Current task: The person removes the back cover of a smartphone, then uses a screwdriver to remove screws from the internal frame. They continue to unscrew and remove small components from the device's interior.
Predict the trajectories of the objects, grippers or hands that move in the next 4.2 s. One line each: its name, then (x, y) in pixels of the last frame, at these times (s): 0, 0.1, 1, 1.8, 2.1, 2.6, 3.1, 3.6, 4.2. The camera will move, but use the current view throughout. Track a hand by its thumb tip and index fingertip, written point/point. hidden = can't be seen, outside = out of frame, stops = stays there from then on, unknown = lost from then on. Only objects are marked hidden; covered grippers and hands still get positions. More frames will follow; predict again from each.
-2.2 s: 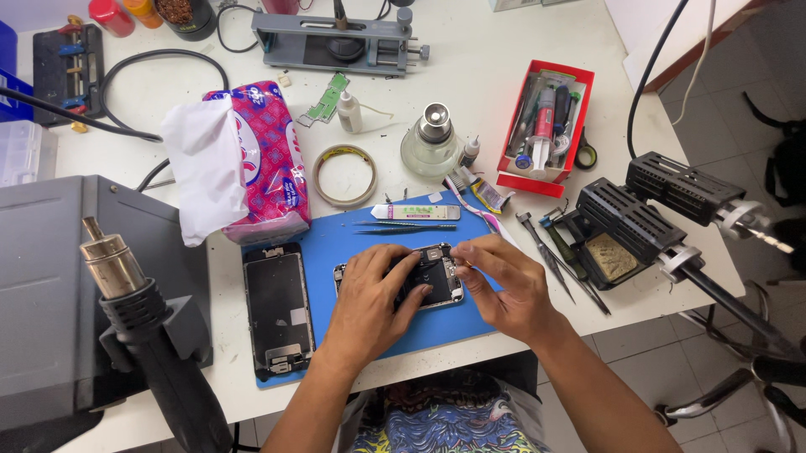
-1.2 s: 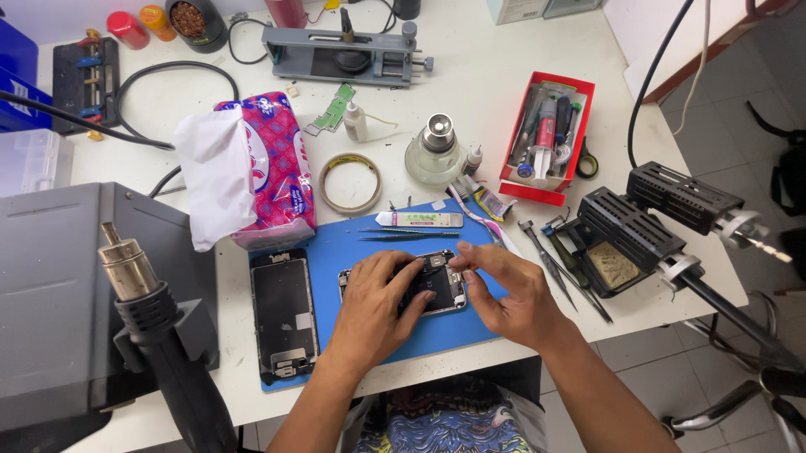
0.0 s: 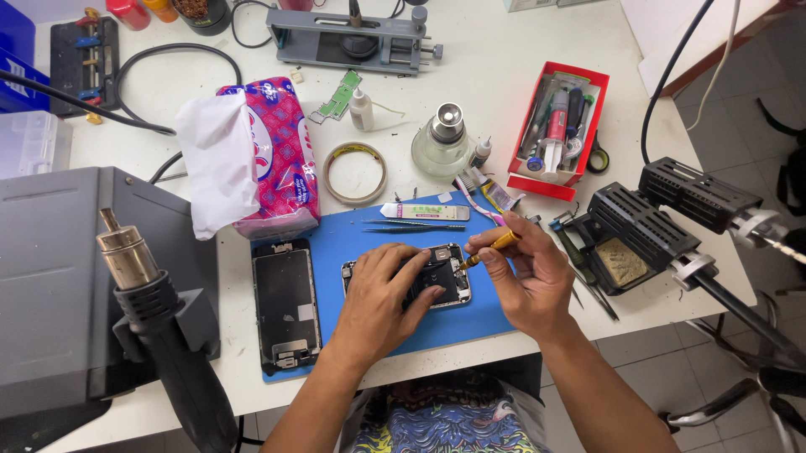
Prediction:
gold precision screwdriver: (491, 248) (484, 246) (463, 234) (431, 259) stops
left hand: (439, 287)/(432, 254) (440, 289)/(435, 259) (429, 278)/(433, 268) (427, 280)/(430, 264) (428, 281)/(430, 265) (424, 281)/(427, 263) stops
right hand: (487, 253)/(505, 213) (482, 252)/(503, 209) (476, 240)/(506, 192) (466, 264)/(470, 241) (457, 283)/(465, 270) (457, 270)/(458, 269) (453, 258)/(442, 243) (451, 257)/(442, 248) (449, 265)/(446, 264)

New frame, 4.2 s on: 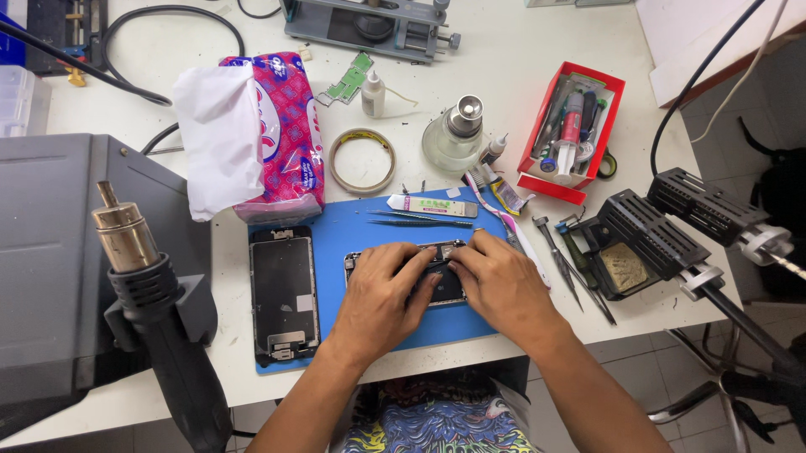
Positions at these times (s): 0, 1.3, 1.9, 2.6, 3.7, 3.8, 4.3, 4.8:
opened smartphone body: (409, 276) (408, 277) (408, 277) (409, 277) (395, 283) stops
left hand: (432, 275)/(436, 254) (446, 265)/(446, 265) (441, 259)/(442, 260) (444, 254)/(440, 254) (387, 282)/(377, 256) (380, 278)/(370, 264) (387, 280)/(373, 266) (389, 282)/(376, 272)
right hand: (457, 262)/(453, 261) (471, 259)/(463, 245) (478, 251)/(474, 241) (471, 256)/(466, 240) (373, 235)/(370, 238) (362, 234)/(367, 239) (358, 234)/(358, 238) (344, 239)/(346, 243)

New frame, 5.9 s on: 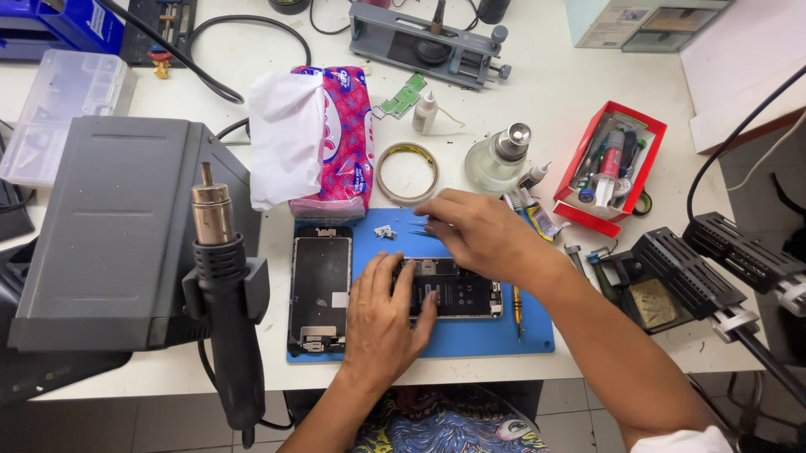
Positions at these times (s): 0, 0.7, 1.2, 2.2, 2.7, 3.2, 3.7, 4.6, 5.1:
gold precision screwdriver: (518, 305) (518, 305) (533, 267) (546, 240) (540, 244) (554, 247) (539, 256) (532, 261) (529, 263)
left hand: (431, 292)/(413, 265) (491, 324)/(481, 270) (469, 323)/(465, 263) (469, 297)/(462, 277) stops
right hand: (429, 227)/(416, 216) (510, 302)/(511, 276) (518, 287)/(516, 253) (512, 263)/(561, 220) (507, 266)/(546, 227) (524, 265)/(570, 236) (510, 272)/(543, 241) (506, 278)/(521, 256) (509, 275)/(516, 257)

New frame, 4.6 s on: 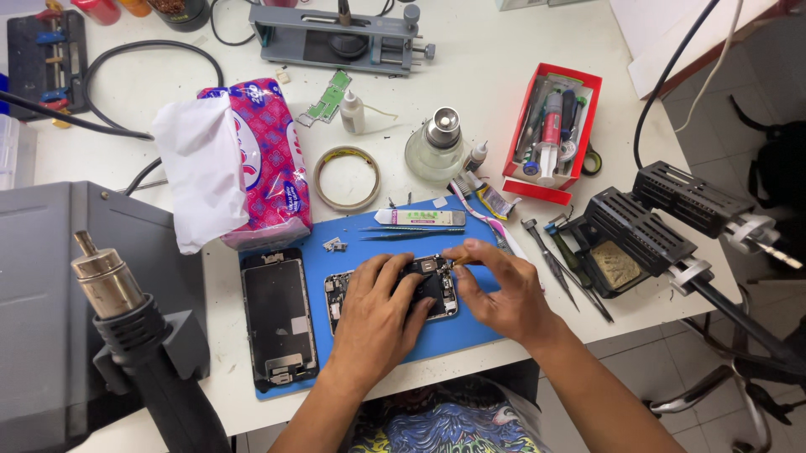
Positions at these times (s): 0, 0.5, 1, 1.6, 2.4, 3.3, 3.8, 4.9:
gold precision screwdriver: (463, 259) (456, 263) (463, 261) (465, 257) (467, 257) (468, 253) (484, 248) (504, 243)
left hand: (430, 298)/(418, 278) (429, 298)/(417, 278) (431, 298)/(418, 276) (430, 297)/(419, 276) (429, 297)/(419, 276) (429, 298)/(418, 276) (430, 298)/(418, 278) (443, 281)/(442, 281)
right hand: (458, 270)/(466, 247) (458, 269)/(458, 251) (459, 269)/(457, 245) (464, 264)/(461, 239) (454, 268)/(465, 241) (451, 269)/(467, 232) (463, 260)/(487, 218) (487, 240)/(530, 193)

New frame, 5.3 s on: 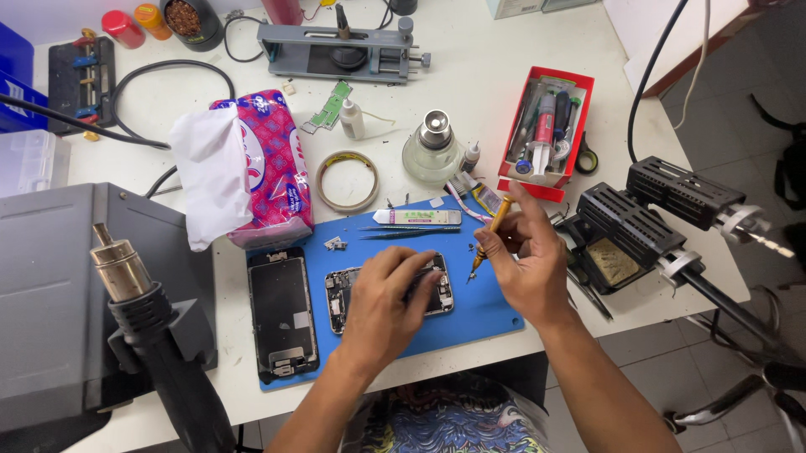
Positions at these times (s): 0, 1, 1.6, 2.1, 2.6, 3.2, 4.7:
gold precision screwdriver: (491, 233) (444, 273) stops
flat metal pry tool with green label: (417, 218) (415, 220) (392, 220) (414, 310) (431, 312) (438, 323) (436, 323)
left hand: (438, 273)/(434, 257) (408, 300)/(397, 270) (393, 310)/(390, 276) (401, 323)/(381, 270) (401, 322)/(380, 267) stops
right hand: (479, 232)/(511, 182) (446, 235)/(448, 232) (424, 221)/(430, 216) (440, 317)/(419, 304) (451, 320)/(440, 307) (454, 329)/(434, 310) (439, 325)/(425, 310)

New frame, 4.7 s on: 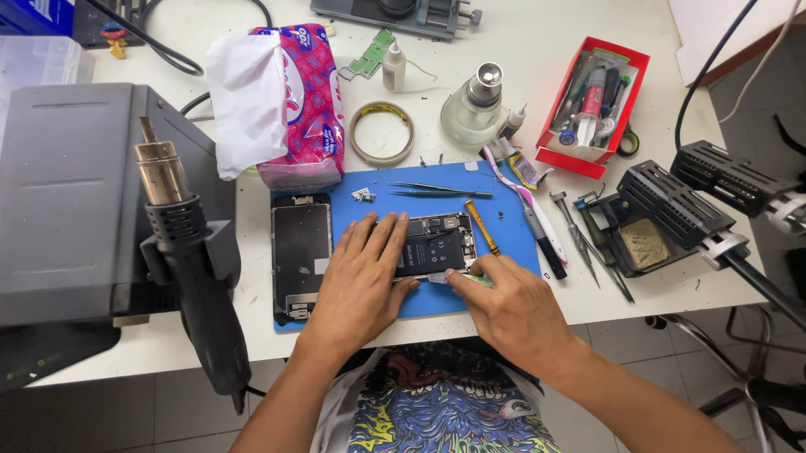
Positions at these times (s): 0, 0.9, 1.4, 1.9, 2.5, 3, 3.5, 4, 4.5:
flat metal pry tool with green label: (467, 279) (471, 271) (477, 276) (472, 275) (471, 270) (486, 274) (481, 266) (476, 264) (459, 261)
black phone battery: (428, 254) (428, 254) (428, 254) (428, 254) (428, 254) (428, 254) (427, 247) (428, 238) (414, 221)
left hand: (416, 282)/(405, 218) (413, 284)/(407, 214) (415, 285)/(404, 219) (413, 284)/(405, 218) (415, 286)/(405, 219) (413, 285)/(406, 217) (409, 277)/(403, 227) (402, 254)/(401, 236) (388, 236)/(391, 229)
right hand: (461, 288)/(448, 272) (469, 278)/(454, 271) (485, 278)/(479, 274) (479, 278)/(473, 275) (480, 274)/(471, 269) (472, 279)/(464, 266) (470, 272)/(466, 252) (464, 272)/(473, 238) (473, 270)/(458, 254)

